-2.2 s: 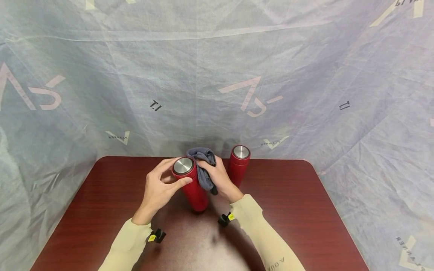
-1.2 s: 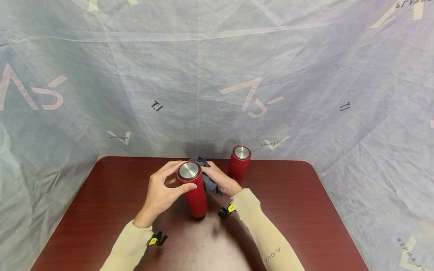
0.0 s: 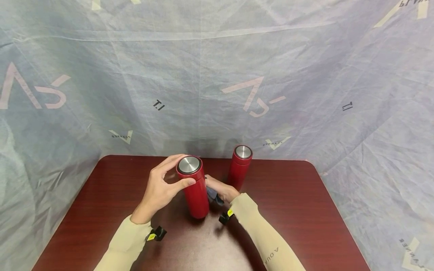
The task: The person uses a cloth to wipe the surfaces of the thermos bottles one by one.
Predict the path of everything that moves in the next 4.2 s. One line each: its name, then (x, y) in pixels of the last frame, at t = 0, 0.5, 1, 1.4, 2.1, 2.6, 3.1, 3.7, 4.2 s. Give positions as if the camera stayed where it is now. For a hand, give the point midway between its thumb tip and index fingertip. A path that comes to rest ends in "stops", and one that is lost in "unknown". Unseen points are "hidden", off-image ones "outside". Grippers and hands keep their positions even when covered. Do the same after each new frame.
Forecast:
gray-blue cloth: (213, 194) (214, 199) (214, 197) (214, 194) (214, 190) (212, 181) (214, 188) (207, 191) (188, 198)
left hand: (192, 169) (193, 169) (194, 170) (196, 170) (199, 173) (193, 168) (187, 162) (184, 156) (184, 156)
right hand: (195, 181) (197, 184) (195, 183) (197, 179) (197, 172) (200, 171) (211, 175) (206, 188) (184, 208)

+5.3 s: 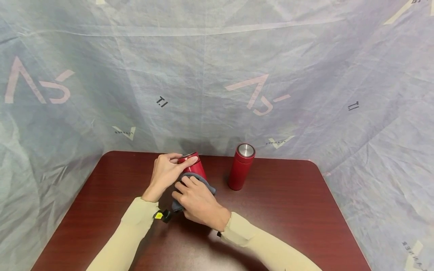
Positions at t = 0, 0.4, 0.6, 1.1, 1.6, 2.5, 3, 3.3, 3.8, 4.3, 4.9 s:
red thermos bottle: (197, 182) (199, 184) (198, 186) (197, 185) (197, 186) (197, 188) (196, 188) (191, 185) (187, 180) stops
gray-blue cloth: (191, 189) (192, 197) (193, 203) (198, 208) (194, 204) (186, 189) (185, 191) (193, 194) (215, 188) (218, 180) (218, 177)
right hand: (182, 198) (184, 207) (185, 212) (188, 220) (185, 214) (180, 196) (180, 199) (189, 200) (209, 186) (215, 174) (215, 170)

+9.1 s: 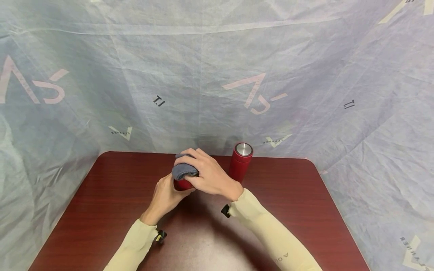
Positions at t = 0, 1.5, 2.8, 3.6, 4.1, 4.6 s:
red thermos bottle: (184, 181) (186, 181) (164, 172) (159, 172) (160, 174) (160, 170)
gray-blue cloth: (186, 167) (203, 163) (214, 187) (202, 194) (199, 191) (202, 182)
left hand: (190, 180) (192, 178) (166, 171) (154, 169) (153, 169) (156, 165)
right hand: (181, 171) (198, 154) (213, 176) (200, 189) (196, 187) (202, 171)

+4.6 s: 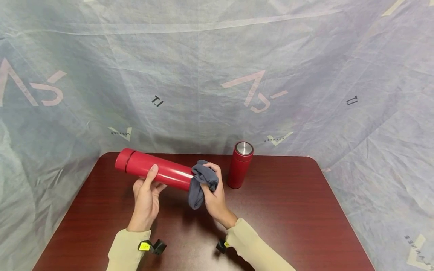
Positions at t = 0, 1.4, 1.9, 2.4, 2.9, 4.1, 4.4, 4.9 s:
red thermos bottle: (159, 171) (160, 165) (161, 167) (160, 168) (162, 171) (165, 173) (168, 172) (177, 167)
gray-blue cloth: (202, 182) (200, 193) (201, 190) (204, 188) (206, 183) (236, 202) (258, 200) (277, 186)
left hand: (155, 166) (159, 164) (159, 166) (159, 167) (161, 170) (169, 173) (173, 172) (182, 167)
right hand: (202, 171) (207, 178) (207, 183) (208, 180) (210, 173) (234, 190) (255, 190) (276, 178)

